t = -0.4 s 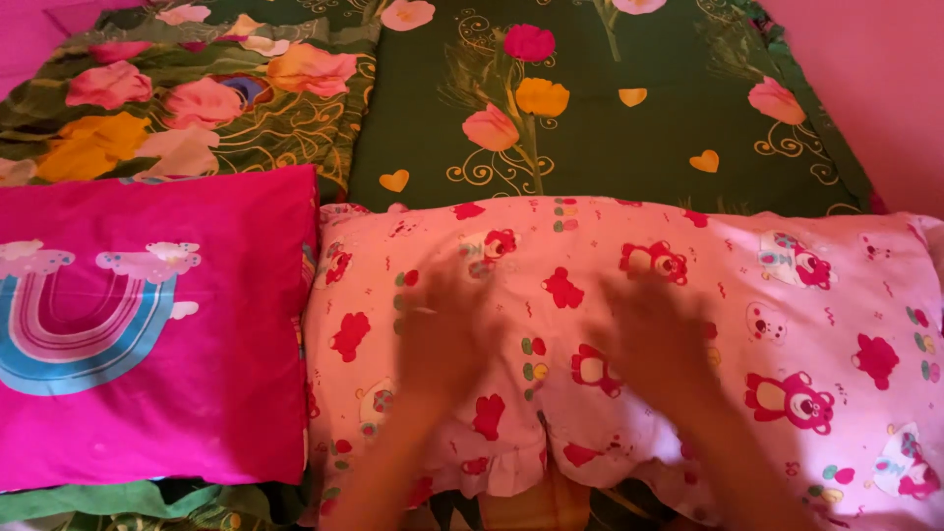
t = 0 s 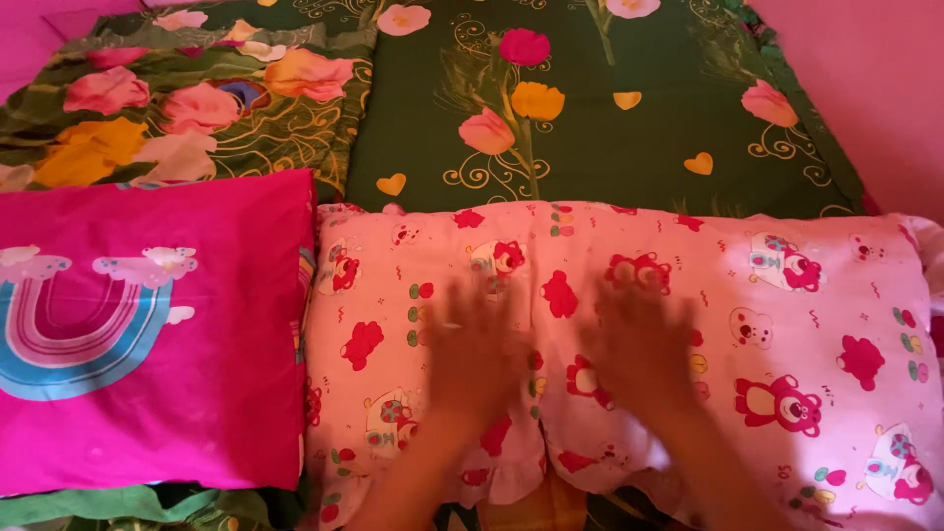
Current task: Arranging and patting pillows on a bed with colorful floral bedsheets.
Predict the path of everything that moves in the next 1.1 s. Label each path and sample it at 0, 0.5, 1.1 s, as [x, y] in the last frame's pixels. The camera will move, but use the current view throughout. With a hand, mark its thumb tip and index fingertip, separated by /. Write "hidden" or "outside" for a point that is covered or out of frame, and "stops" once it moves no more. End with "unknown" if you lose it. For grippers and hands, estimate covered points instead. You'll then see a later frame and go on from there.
left hand: [477, 310]/[453, 276] [444, 299]/[415, 268] [487, 307]/[444, 263]
right hand: [595, 324]/[612, 276] [641, 305]/[669, 267] [640, 309]/[669, 265]

